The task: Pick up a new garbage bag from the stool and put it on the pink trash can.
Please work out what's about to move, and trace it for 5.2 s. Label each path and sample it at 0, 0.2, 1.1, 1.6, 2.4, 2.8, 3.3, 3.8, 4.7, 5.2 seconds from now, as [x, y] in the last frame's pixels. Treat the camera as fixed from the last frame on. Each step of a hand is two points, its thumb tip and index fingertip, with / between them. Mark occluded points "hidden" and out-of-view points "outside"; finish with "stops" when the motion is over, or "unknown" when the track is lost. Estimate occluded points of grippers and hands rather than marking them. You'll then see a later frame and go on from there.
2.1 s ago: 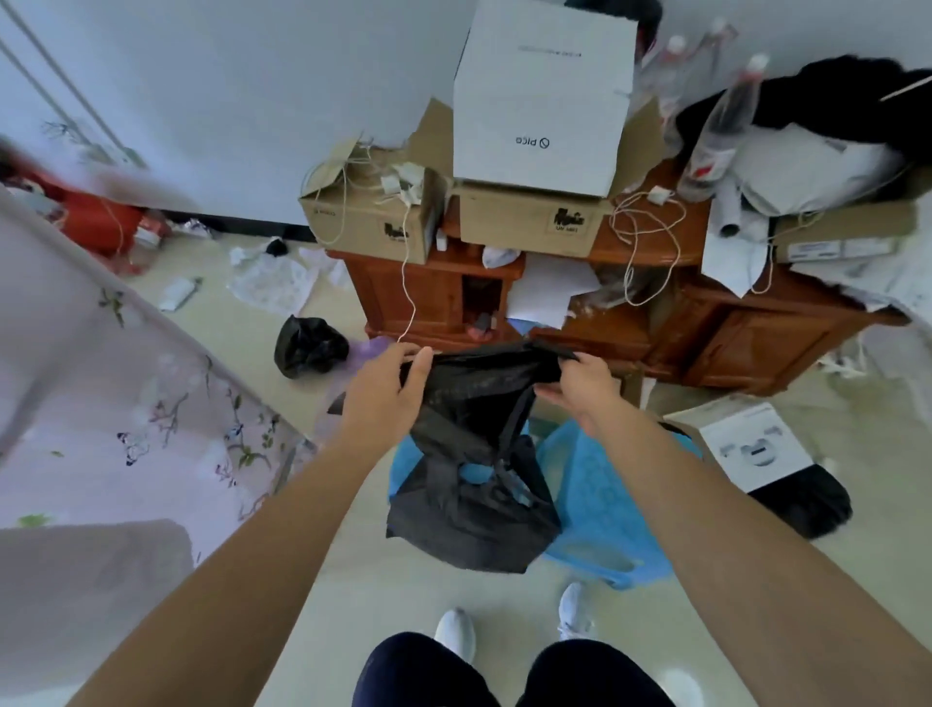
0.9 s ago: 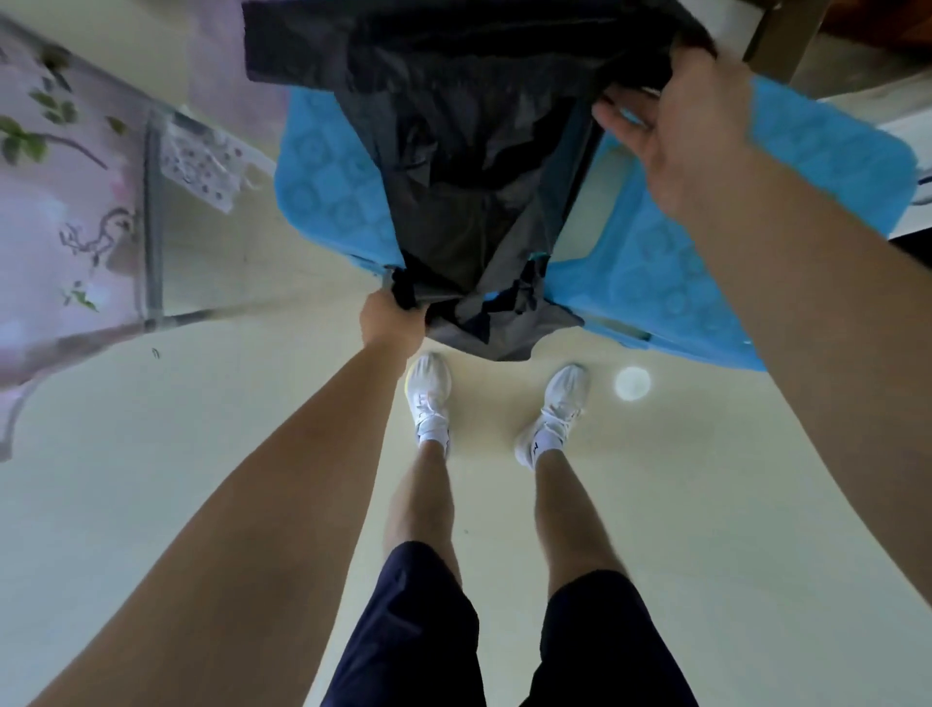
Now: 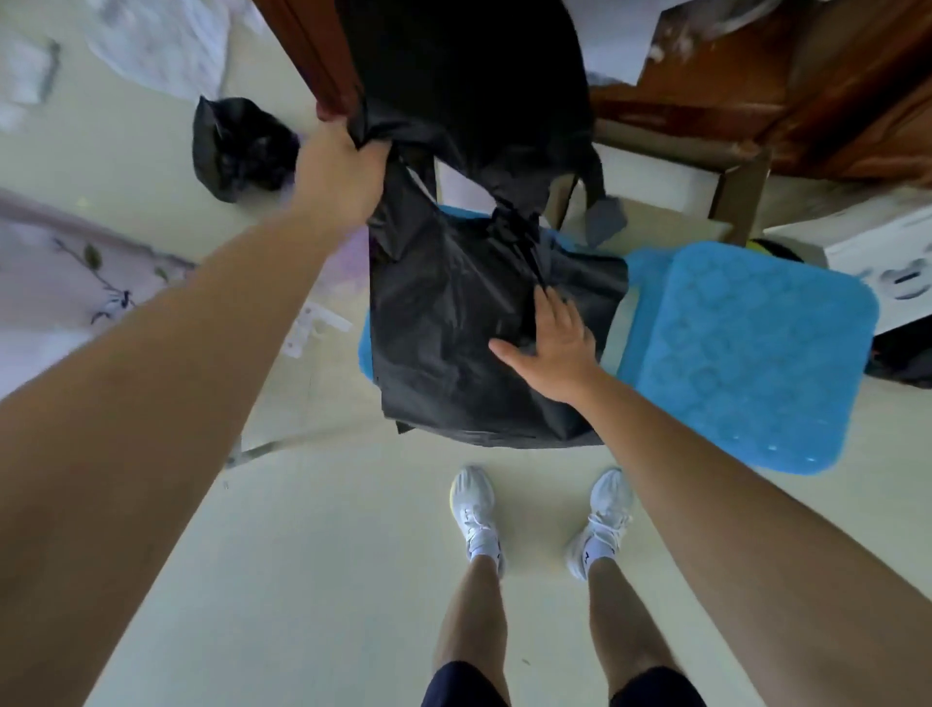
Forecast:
new black garbage bag: [466, 80] [463, 111] [436, 163] [482, 185] [668, 31] outside hidden hidden hidden hidden
stack of flat black garbage bags: [481, 335] [474, 327] [434, 314] [449, 301] [454, 308] [493, 329] [493, 329] hidden hidden hidden
left hand: [380, 139]/[389, 152] [419, 135]/[394, 131] [424, 253]/[360, 190] [484, 288]/[438, 221] [494, 254]/[451, 173] [763, 24]/[727, 183] unknown
right hand: [489, 341]/[541, 283] [476, 299]/[527, 256] [477, 254]/[476, 246] [478, 166]/[486, 178] outside outside unknown

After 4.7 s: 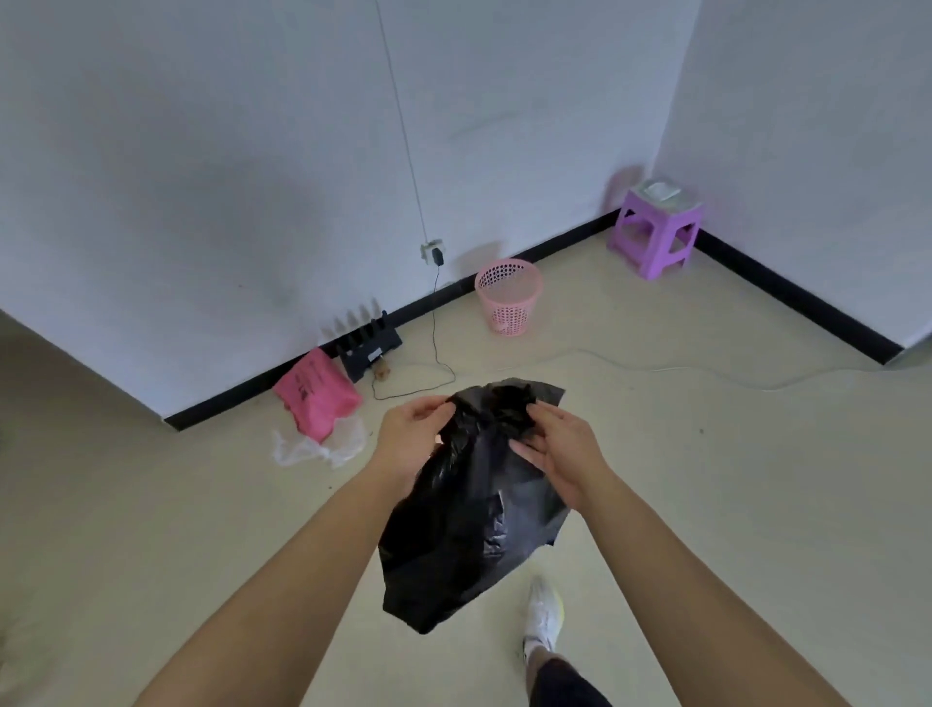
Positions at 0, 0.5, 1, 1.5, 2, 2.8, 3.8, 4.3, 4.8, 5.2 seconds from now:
new black garbage bag: [466, 503] [488, 265] [483, 180] [512, 145] [531, 155] [498, 69] [497, 255] [494, 294] [502, 265] [504, 257]
left hand: [450, 412]/[457, 409] [457, 239]/[469, 238] [445, 213]/[443, 194] [495, 151]/[501, 142] [491, 174]/[487, 165] [485, 54]/[485, 48] [491, 266]/[485, 271] [485, 289]/[478, 293] [483, 263]/[481, 269] [488, 254]/[488, 260]
right hand: [528, 410]/[516, 407] [518, 273]/[531, 247] [538, 165]/[531, 159] [524, 173]/[547, 159] [553, 169]/[560, 163] [539, 89]/[539, 102] [510, 255]/[512, 253] [513, 307]/[517, 308] [523, 271]/[530, 272] [520, 251]/[525, 261]

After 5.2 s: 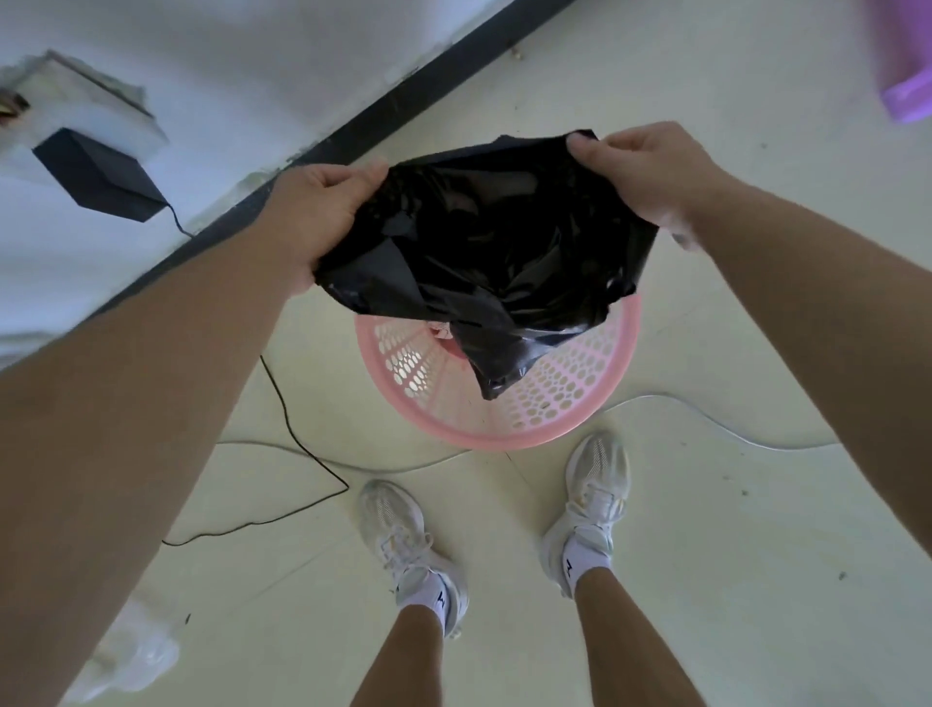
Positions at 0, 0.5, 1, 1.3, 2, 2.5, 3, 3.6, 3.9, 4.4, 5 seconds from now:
new black garbage bag: [488, 248] [498, 293] [501, 307] [522, 280] [496, 302] [478, 208] [484, 206] [482, 219] [478, 205] [484, 262] [486, 308]
pink mesh trash can: [498, 350] [506, 381] [520, 408] [541, 381] [525, 395] [524, 316] [498, 263] [486, 230] [483, 211] [487, 265] [487, 308]
left hand: [395, 158]/[397, 189] [380, 235]/[364, 283] [373, 329]/[396, 367] [393, 344]/[396, 331] [439, 378]/[397, 422] [436, 341]/[423, 331] [425, 355]/[430, 338] [371, 337]/[379, 334] [388, 318]/[357, 275] [360, 313]/[339, 275] [386, 314]/[376, 294]
right hand: [565, 138]/[577, 186] [561, 201]/[569, 218] [614, 247]/[594, 267] [640, 215]/[635, 244] [604, 333]/[661, 349] [567, 219]/[569, 246] [612, 322]/[596, 319] [643, 286]/[652, 264] [652, 200]/[638, 206] [644, 279]/[631, 276] [528, 255]/[563, 240]

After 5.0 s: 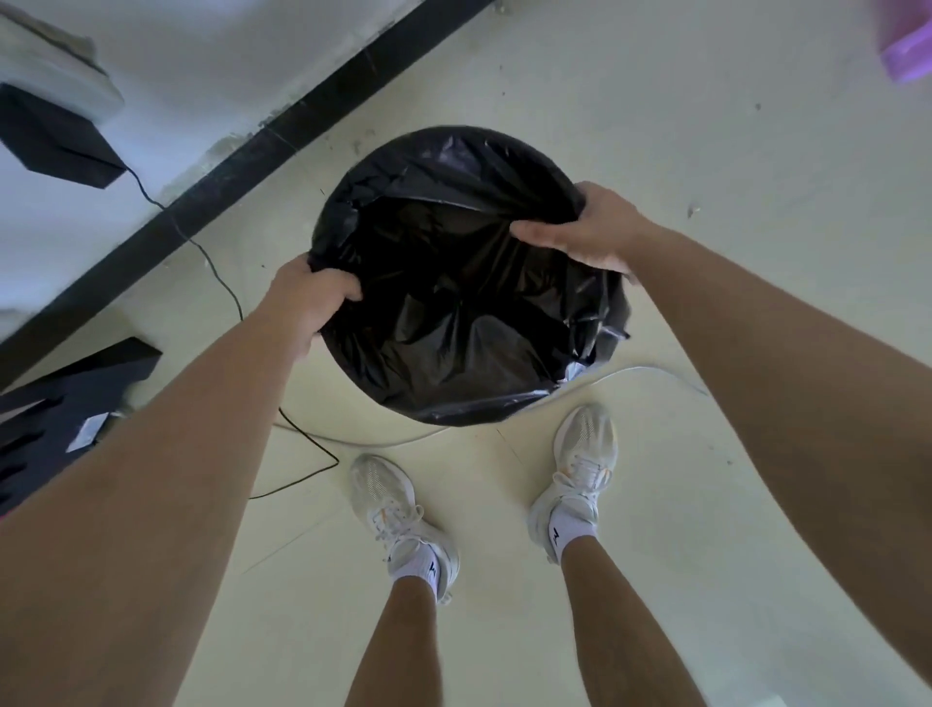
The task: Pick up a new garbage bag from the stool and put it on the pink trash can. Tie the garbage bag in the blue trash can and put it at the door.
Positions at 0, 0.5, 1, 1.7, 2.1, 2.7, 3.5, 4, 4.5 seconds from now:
new black garbage bag: [466, 277] [468, 284] [461, 294] [464, 277] [454, 271] [460, 224] [545, 337] [545, 337] hidden
pink mesh trash can: [466, 277] [469, 284] [466, 294] [454, 276] [454, 271] [459, 225] [534, 326] [534, 326] hidden
left hand: [364, 285]/[354, 265] [399, 157]/[375, 195] [441, 383]/[442, 360] [426, 274]/[420, 238] [360, 267]/[358, 280] [410, 327]/[407, 309] unknown
right hand: [509, 221]/[546, 206] [548, 109]/[560, 176] [507, 295]/[492, 257] [563, 276]/[577, 271] [564, 261]/[561, 272] [567, 275]/[572, 256] unknown

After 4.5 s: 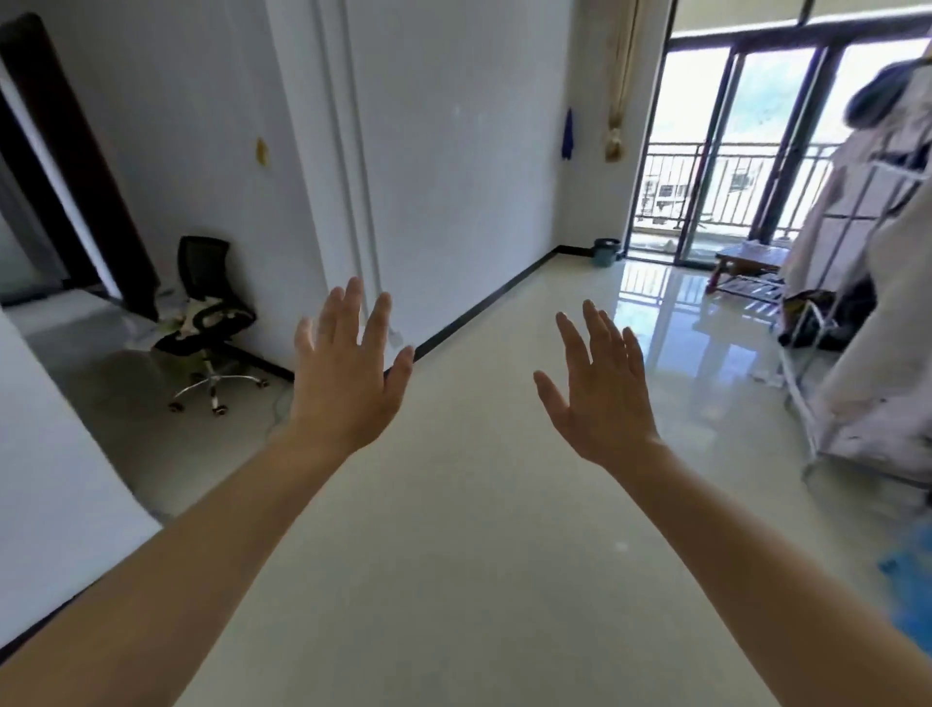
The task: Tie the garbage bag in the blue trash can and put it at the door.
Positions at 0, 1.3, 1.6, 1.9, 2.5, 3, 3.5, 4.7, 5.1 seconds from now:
left hand: [405, 351]/[380, 306] [683, 198]/[671, 188] [664, 190]/[654, 181] [673, 183]/[665, 176] [679, 171]/[673, 166] [671, 164]/[666, 161] [663, 166]/[656, 165] [623, 195]/[618, 197] [603, 236]/[600, 241]
right hand: [546, 372]/[570, 320] [723, 207]/[733, 193] [697, 203]/[703, 190] [706, 191]/[714, 180] [697, 172]/[703, 164] [684, 166]/[688, 160] [681, 170]/[686, 164] [637, 198]/[639, 199] [626, 236]/[630, 242]

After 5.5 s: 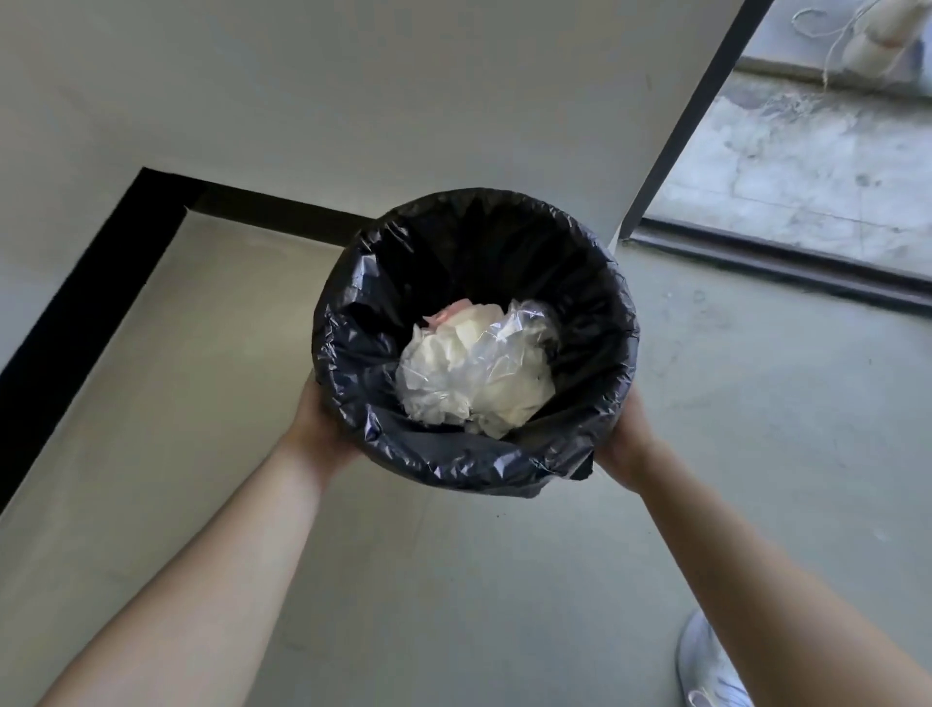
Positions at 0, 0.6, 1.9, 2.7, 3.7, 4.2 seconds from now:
black garbage bag with white trash: [475, 343] [465, 342] [377, 374] [400, 360] [396, 385] [373, 406]
left hand: [359, 348]/[402, 348] [413, 261]/[399, 285] outside/[60, 23] [409, 207]/[381, 200] [330, 202]/[332, 207] [377, 340]/[385, 316]
right hand: [590, 355]/[553, 355] [593, 365]/[615, 360] [585, 156]/[852, 49] [453, 261]/[495, 260] [509, 298]/[514, 330] [447, 309]/[455, 321]

